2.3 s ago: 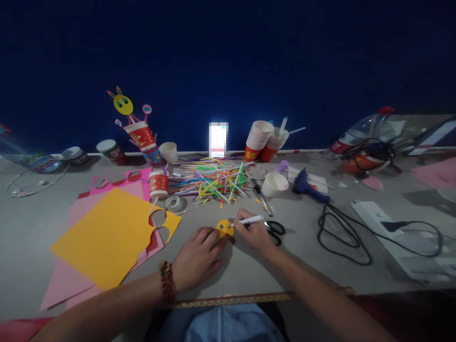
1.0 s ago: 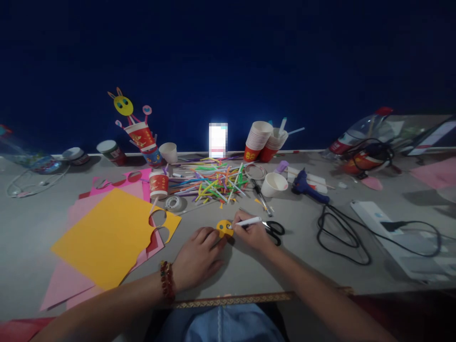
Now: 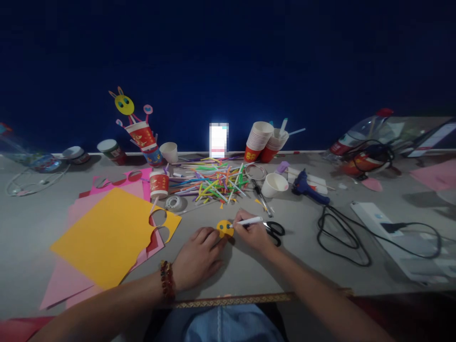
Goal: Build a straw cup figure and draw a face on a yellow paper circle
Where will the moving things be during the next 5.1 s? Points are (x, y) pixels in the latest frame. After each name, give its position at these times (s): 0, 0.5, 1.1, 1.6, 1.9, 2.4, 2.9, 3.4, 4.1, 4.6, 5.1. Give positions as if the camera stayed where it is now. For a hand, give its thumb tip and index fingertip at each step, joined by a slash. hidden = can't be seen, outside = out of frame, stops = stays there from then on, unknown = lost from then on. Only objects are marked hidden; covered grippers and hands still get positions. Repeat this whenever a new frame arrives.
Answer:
white marker with blue tip: (248, 221) (251, 221) (241, 220) (240, 220) (240, 220) (240, 220) (242, 221) (251, 216) (255, 218) (261, 219) (255, 220)
right hand: (247, 223)/(248, 230) (247, 223)/(249, 229) (240, 223)/(241, 228) (238, 223)/(240, 228) (239, 223)/(241, 228) (240, 223)/(241, 228) (241, 224)/(242, 229) (247, 216)/(249, 223) (250, 219)/(252, 222) (255, 217)/(257, 220) (251, 221)/(252, 221)

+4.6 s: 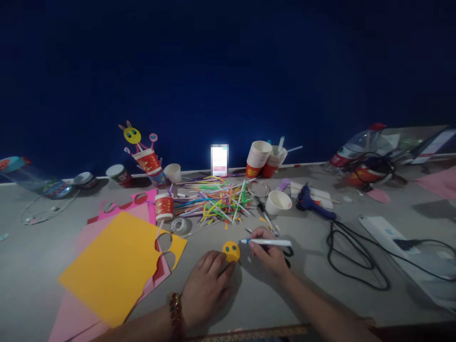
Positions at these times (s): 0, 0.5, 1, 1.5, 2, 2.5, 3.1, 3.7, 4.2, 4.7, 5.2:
white marker with blue tip: (266, 242) (260, 242) (252, 248) (260, 239) (260, 241) (264, 240) (267, 247) (268, 249) (243, 223) (237, 223) (237, 223)
black pen with clear barrel: (266, 218) (266, 218) (266, 218) (266, 218) (266, 218) (266, 218) (266, 218) (266, 218) (266, 218) (267, 215) (266, 268)
white marker cap: hidden hidden hidden hidden hidden hidden (229, 234) (238, 247) (223, 230) (226, 227) (221, 229)
left hand: (242, 290)/(247, 265) (237, 286)/(248, 267) (233, 287)/(247, 269) (234, 287)/(242, 270) (195, 200)/(196, 200) (211, 193)/(210, 189) (248, 238)/(244, 232) (259, 254)/(252, 253) (237, 237)/(238, 236) (237, 238)/(241, 232) (244, 257)/(248, 256)
right hand: (261, 241)/(263, 243) (257, 245)/(258, 245) (251, 250)/(251, 250) (262, 237)/(259, 239) (262, 239)/(261, 242) (267, 240)/(264, 241) (269, 247)/(267, 247) (271, 246)/(269, 253) (291, 221)/(282, 223) (292, 230)/(295, 233) (298, 277)/(300, 283)

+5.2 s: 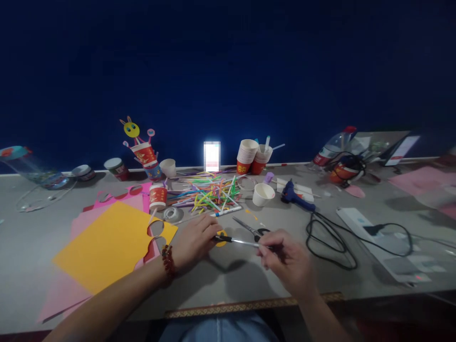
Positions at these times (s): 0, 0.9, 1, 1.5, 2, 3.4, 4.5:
black pen with clear barrel: (247, 243) (296, 224) (303, 221) (237, 226) stops
black pen cap: (223, 238) (198, 262) (192, 260) hidden hidden hidden hidden
left hand: (229, 235)/(233, 235) (217, 263)/(206, 286) (214, 262)/(204, 276) (226, 267)/(226, 260) stops

